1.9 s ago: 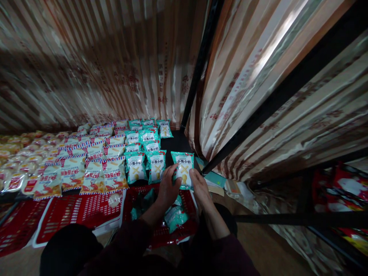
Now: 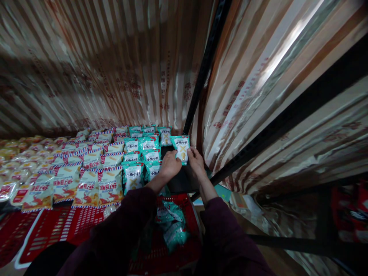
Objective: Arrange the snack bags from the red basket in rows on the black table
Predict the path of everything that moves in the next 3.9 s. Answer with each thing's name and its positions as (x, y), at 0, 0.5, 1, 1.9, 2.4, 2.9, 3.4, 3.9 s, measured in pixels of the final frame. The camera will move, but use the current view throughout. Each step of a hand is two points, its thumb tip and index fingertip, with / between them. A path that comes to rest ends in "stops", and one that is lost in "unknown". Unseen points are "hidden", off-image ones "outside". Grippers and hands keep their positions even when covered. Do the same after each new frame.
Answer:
teal and white snack bag: (181, 148) (177, 142) (172, 140) (169, 141) stops
left hand: (176, 159)/(178, 152) (174, 152)/(173, 145) (175, 149)/(171, 143) (175, 147)/(171, 147) (175, 149)/(174, 149) stops
right hand: (188, 149)/(187, 147) (184, 145)/(182, 143) (179, 144)/(177, 141) (175, 147)/(175, 142) (174, 148)/(173, 143) (173, 148)/(172, 143) (173, 148)/(174, 142) (175, 148)/(176, 143)

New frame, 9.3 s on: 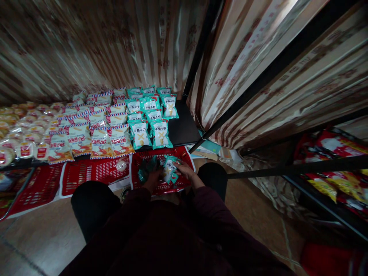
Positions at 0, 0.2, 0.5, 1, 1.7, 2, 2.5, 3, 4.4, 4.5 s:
teal and white snack bag: (170, 169) (173, 169) (176, 168) (183, 166) (187, 154) (185, 150) (189, 147) stops
right hand: (172, 162)/(173, 163) (176, 161)/(179, 158) (180, 160)/(181, 159) (186, 155)/(185, 156) (194, 148)/(190, 149) (191, 154)/(191, 144) (195, 152)/(195, 143) (195, 152)/(197, 143) (201, 154)/(197, 143) (202, 153)/(198, 144)

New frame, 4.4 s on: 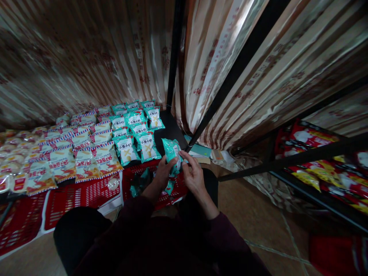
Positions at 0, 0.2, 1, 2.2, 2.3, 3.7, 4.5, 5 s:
teal and white snack bag: (173, 156) (174, 156) (173, 156) (176, 156) (176, 155) (177, 143) (172, 132) (172, 120)
left hand: (177, 158)/(177, 157) (177, 158)/(177, 156) (175, 162)/(176, 158) (173, 156)/(176, 151) (171, 156)/(175, 149) (173, 154)/(172, 143) (171, 142)/(169, 131) (174, 128)/(170, 119)
right hand: (184, 162)/(181, 152) (186, 162)/(181, 153) (185, 162)/(180, 155) (179, 164)/(181, 153) (176, 166)/(181, 153) (182, 151)/(182, 145) (177, 137)/(177, 132) (177, 127)/(177, 122)

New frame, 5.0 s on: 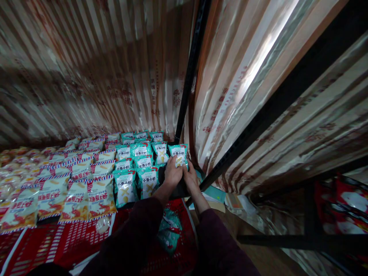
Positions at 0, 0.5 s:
teal and white snack bag: (179, 156) (177, 148)
left hand: (180, 167)/(177, 155) (181, 156)/(176, 147)
right hand: (184, 165)/(184, 159) (182, 155)/(183, 150)

